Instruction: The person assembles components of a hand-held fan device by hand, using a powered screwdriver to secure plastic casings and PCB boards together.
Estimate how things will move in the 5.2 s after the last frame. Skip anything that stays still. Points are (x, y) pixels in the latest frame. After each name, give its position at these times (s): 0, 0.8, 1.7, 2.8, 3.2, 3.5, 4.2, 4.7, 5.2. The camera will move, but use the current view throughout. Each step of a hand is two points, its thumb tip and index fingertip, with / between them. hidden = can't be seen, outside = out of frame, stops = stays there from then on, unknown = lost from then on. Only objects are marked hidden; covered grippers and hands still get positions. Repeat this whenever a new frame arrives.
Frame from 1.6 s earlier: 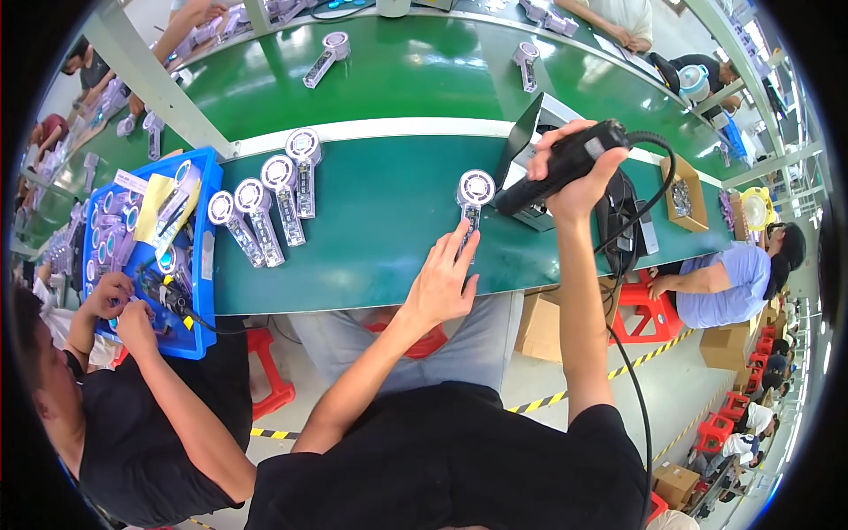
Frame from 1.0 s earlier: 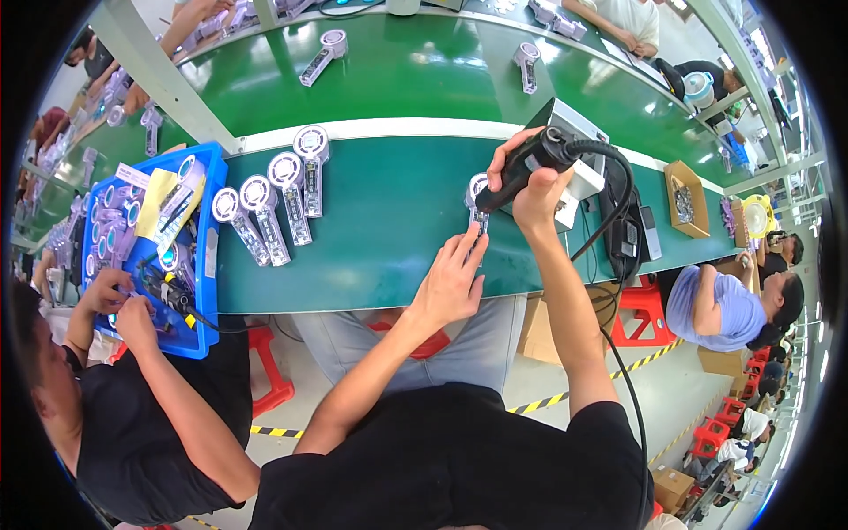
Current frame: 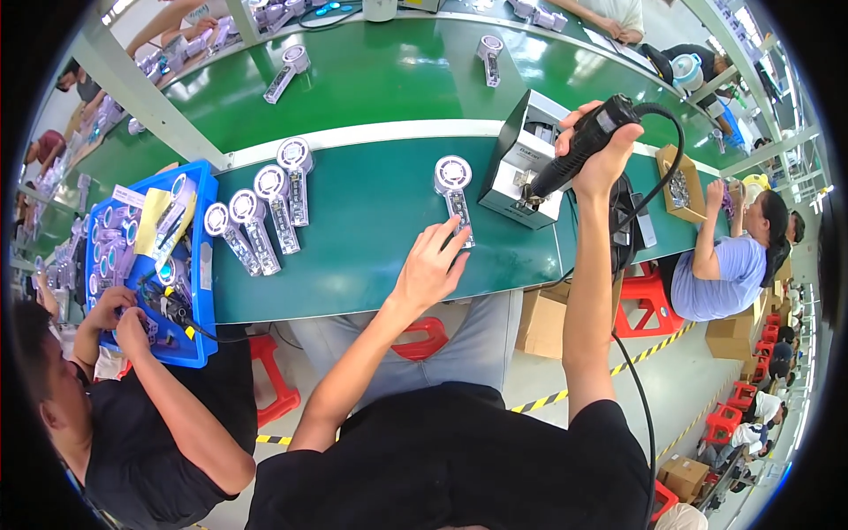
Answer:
black electric screwdriver: (580, 148) (542, 209) (597, 175) (523, 205) (517, 211) (511, 236) (552, 212) (617, 174) (579, 138)
lilac hand-held fan: (456, 195) (456, 195) (454, 194) (454, 196) (454, 196) (454, 195) (437, 175) (308, 74) (308, 74)
lilac hand-held fan: (490, 58) (490, 58) (490, 58) (490, 58) (490, 58) (490, 58) (490, 58) (414, 49) (453, 99)
left hand: (463, 256)/(467, 228) (467, 258)/(468, 238) (469, 261)/(471, 227) (462, 255)/(469, 222) (462, 255)/(469, 221) (458, 251)/(468, 222) (442, 226)/(446, 197) (395, 79)/(396, 56) (420, 163)/(419, 146)
right hand: (645, 132)/(582, 109) (617, 221)/(541, 176) (670, 187)/(596, 141) (590, 213)/(511, 175) (578, 231)/(501, 187) (548, 277)/(487, 215) (625, 243)/(555, 177) (684, 205)/(621, 147) (640, 120)/(575, 104)

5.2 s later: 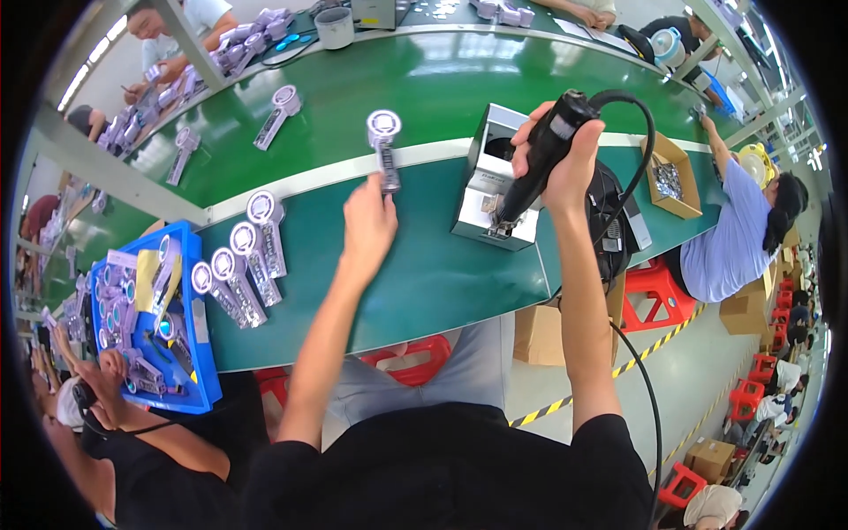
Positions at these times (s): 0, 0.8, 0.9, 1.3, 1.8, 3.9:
black electric screwdriver: (543, 156) (567, 200) (562, 203) (501, 196) (467, 185) (565, 174)
lilac hand-held fan: (386, 146) (391, 184) (395, 224) (383, 287) (370, 277) (405, 311)
left hand: (390, 196)/(387, 179) (413, 201)/(398, 187) (417, 235)/(404, 222) (413, 277)/(408, 272) (409, 274)/(407, 278) (445, 305)/(437, 272)
right hand: (610, 127)/(537, 116) (648, 175)/(566, 154) (647, 177)/(562, 156) (590, 190)/(496, 151) (527, 182)/(453, 145) (631, 169)/(559, 125)

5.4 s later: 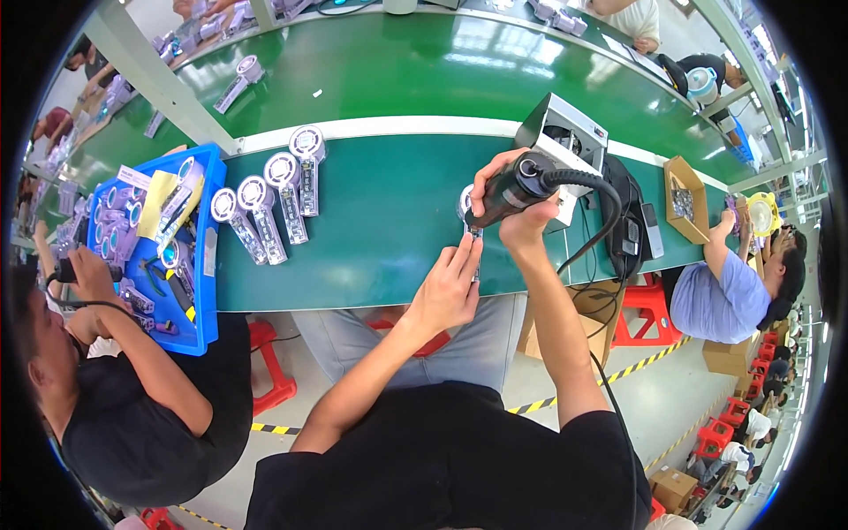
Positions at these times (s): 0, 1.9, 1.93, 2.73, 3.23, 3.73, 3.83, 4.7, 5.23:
black electric screwdriver: (511, 189) (566, 241) (565, 240) (612, 227) (601, 154) (578, 218) (568, 229) (543, 264) (578, 274)
lilac hand-held fan: (473, 223) (484, 206) (482, 206) (468, 209) (469, 210) (469, 210) (469, 211) (466, 210) (475, 181)
left hand: (471, 281)/(476, 240) (483, 265)/(486, 247) (483, 265)/(486, 247) (484, 267)/(489, 247) (483, 266)/(489, 234) (483, 266)/(491, 234) (483, 266)/(490, 234) (479, 265)/(489, 235) (468, 233)/(476, 204)
right hand: (561, 218)/(487, 168) (631, 275)/(558, 217) (632, 277)/(558, 218) (693, 262)/(631, 194) (674, 145)/(604, 114) (664, 223)/(586, 178) (655, 240)/(578, 191) (605, 322)/(530, 243) (639, 323)/(579, 248)

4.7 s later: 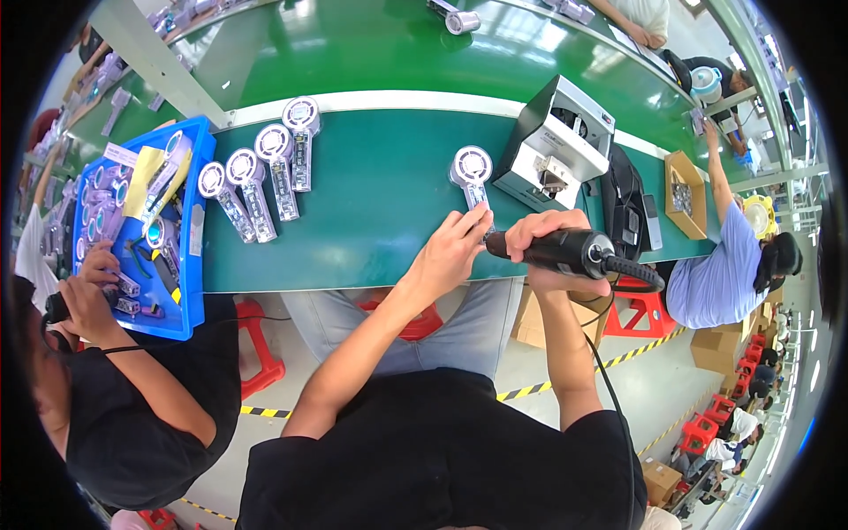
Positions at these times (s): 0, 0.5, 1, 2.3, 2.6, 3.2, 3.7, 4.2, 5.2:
black electric screwdriver: (550, 249) (583, 262) (582, 254) (611, 164) (618, 150) (594, 168) (544, 167) (532, 174) (604, 151)
lilac hand-held fan: (474, 188) (468, 160) (250, 53) stops
lilac hand-held fan: (302, 140) (302, 140) (309, 133) (459, 207) stops
left hand: (478, 247)/(490, 217) (467, 214)/(477, 185) (353, 146)/(329, 119) (461, 255)/(462, 217) (461, 259)/(463, 217) (460, 257)/(462, 216) (462, 258)/(463, 218) (463, 259)/(465, 218) (455, 268)/(463, 225)
right hand: (612, 312)/(537, 227) (643, 316)/(585, 235) (623, 288)/(585, 220) (601, 129)/(633, 123) (602, 118)/(636, 108) (582, 136)/(610, 123) (510, 144)/(546, 124) (487, 161)/(520, 143) (592, 117)/(619, 107)

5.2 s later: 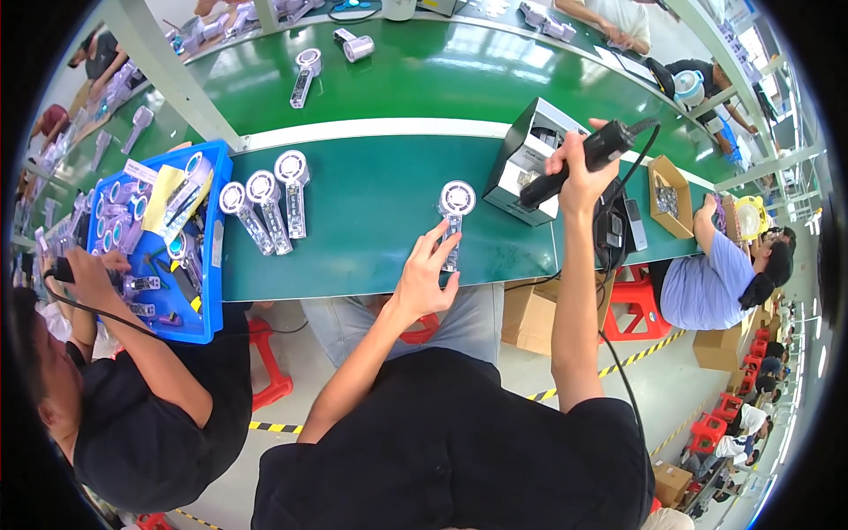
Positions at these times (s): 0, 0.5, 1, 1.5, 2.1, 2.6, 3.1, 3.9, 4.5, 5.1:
black electric screwdriver: (578, 162) (502, 174) (486, 189) (492, 175) (579, 172) (591, 162) (569, 193) (537, 232) (607, 177) (586, 153)
lilac hand-held fan: (453, 221) (452, 220) (447, 226) (444, 224) (449, 215) (454, 204) stops
left hand: (454, 274)/(459, 235) (455, 275)/(460, 236) (457, 274)/(461, 236) (461, 269)/(464, 230) (465, 264)/(464, 226) (463, 259)/(466, 232) stops
right hand: (565, 133)/(589, 122) (462, 167)/(494, 138) (449, 180)/(473, 165) (460, 165)/(483, 152) (565, 143)/(598, 127) (581, 132)/(610, 124) (557, 170)/(581, 155) (505, 223)/(542, 203) (593, 147)/(623, 139) (576, 122)/(602, 113)

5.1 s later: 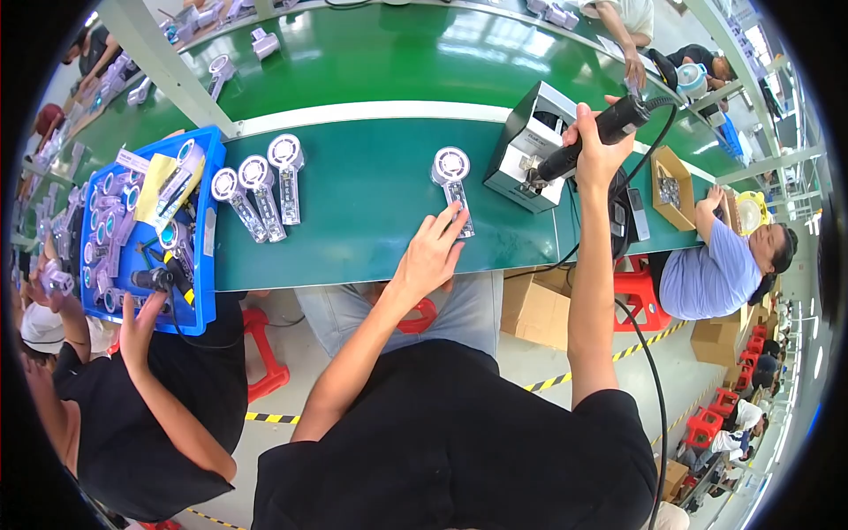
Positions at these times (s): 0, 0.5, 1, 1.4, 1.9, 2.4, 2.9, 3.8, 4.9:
black electric screwdriver: (590, 139) (595, 143) (589, 134) (542, 195) (526, 209) (516, 221) (560, 239) (605, 199) (518, 161)
lilac hand-held fan: (454, 188) (453, 189) (454, 189) (453, 189) (452, 189) (450, 189) (445, 137) (375, 46) (375, 46)
lilac hand-held fan: (288, 176) (288, 176) (288, 176) (288, 176) (288, 176) (288, 176) (288, 176) (292, 177) (442, 207)
left hand: (458, 246)/(466, 212) (458, 245)/(465, 212) (459, 244)/(466, 213) (458, 244)/(466, 213) (458, 244)/(466, 214) (455, 240)/(465, 214) (446, 187)/(453, 160) (306, 204)/(301, 165) (453, 248)/(448, 215)
right hand: (579, 107)/(606, 98) (581, 112)/(611, 101) (576, 103)/(598, 92) (512, 180)/(548, 151) (487, 200)/(523, 172) (477, 211)/(509, 192) (527, 223)/(575, 207) (596, 169)/(619, 163) (554, 166)/(521, 126)

